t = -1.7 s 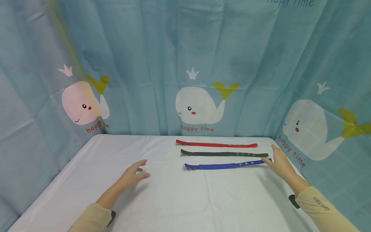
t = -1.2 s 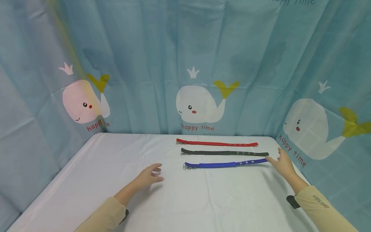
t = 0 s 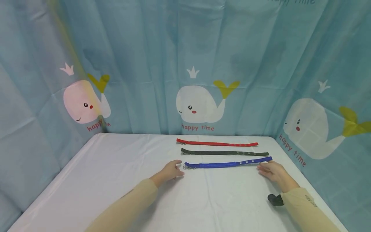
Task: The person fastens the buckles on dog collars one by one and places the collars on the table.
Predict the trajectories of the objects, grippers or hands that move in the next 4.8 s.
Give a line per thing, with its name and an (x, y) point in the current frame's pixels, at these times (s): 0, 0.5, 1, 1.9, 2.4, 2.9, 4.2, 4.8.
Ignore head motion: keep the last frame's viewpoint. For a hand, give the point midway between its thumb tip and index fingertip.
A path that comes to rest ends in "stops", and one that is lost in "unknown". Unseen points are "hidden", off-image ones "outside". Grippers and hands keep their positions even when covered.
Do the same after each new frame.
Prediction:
blue dog collar: (227, 165) (226, 165) (225, 165) (224, 167) (218, 165) (212, 172) (205, 176) (204, 177)
left hand: (179, 169) (185, 168) (184, 167) (185, 158) (178, 156) (172, 154) (163, 151) (164, 154)
right hand: (265, 164) (264, 165) (261, 161) (248, 160) (244, 161) (239, 163) (232, 164) (229, 163)

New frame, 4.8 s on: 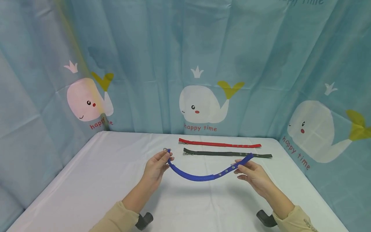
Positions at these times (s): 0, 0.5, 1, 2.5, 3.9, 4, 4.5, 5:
blue dog collar: (207, 178) (207, 177) (209, 182) (205, 189) (204, 193) (204, 193) (203, 193) (199, 192)
left hand: (167, 154) (168, 156) (172, 158) (178, 163) (188, 169) (188, 169) (190, 172) (186, 169)
right hand: (232, 164) (231, 160) (224, 156) (212, 164) (202, 172) stops

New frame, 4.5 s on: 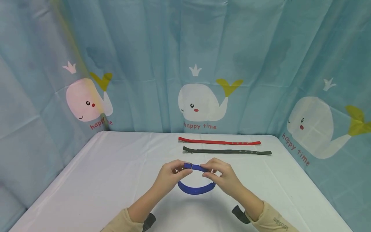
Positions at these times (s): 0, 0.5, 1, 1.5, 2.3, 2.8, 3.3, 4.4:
blue dog collar: (202, 190) (198, 190) (196, 191) (195, 188) (194, 190) (193, 192) (192, 191) (194, 200)
left hand: (189, 170) (185, 167) (188, 167) (187, 166) (189, 167) (190, 169) (190, 167) (201, 185)
right hand: (198, 172) (201, 173) (198, 173) (198, 173) (195, 175) (193, 175) (194, 175) (191, 175)

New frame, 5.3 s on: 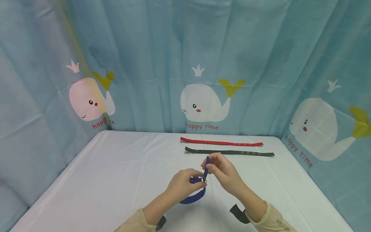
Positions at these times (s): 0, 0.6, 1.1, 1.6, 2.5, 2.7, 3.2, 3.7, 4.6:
blue dog collar: (194, 198) (195, 193) (195, 196) (195, 197) (185, 197) (184, 198) (185, 202) stops
left hand: (202, 182) (194, 175) (198, 176) (200, 179) (194, 182) (192, 180) (191, 178) stops
right hand: (203, 165) (208, 160) (205, 162) (206, 163) (200, 181) (199, 180) (199, 175) (197, 177) (199, 170)

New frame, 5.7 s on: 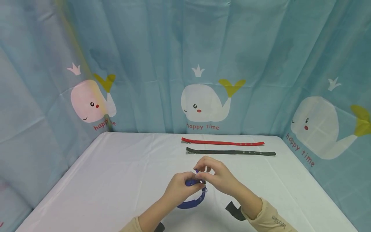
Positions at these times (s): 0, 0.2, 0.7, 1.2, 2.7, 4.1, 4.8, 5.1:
blue dog collar: (190, 204) (190, 200) (187, 197) (187, 195) (190, 193) (183, 192) (182, 194) (181, 195)
left hand: (200, 185) (199, 184) (192, 177) (195, 178) (191, 176) (187, 177) (184, 174) (184, 175)
right hand: (192, 174) (196, 166) (203, 158) (203, 158) (196, 169) (198, 175) (193, 172) (191, 172)

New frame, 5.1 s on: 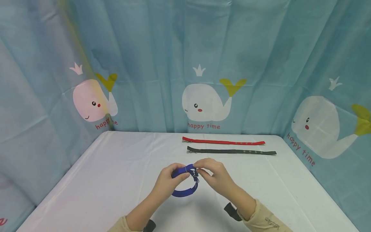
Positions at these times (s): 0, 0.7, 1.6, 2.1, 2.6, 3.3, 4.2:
blue dog collar: (182, 193) (182, 192) (174, 189) (172, 183) (171, 174) (170, 162) (168, 157)
left hand: (185, 173) (185, 174) (172, 165) (166, 159) (165, 161) (161, 158) (158, 154)
right hand: (192, 171) (188, 173) (182, 176) (174, 180) (172, 173) (170, 162) (168, 156)

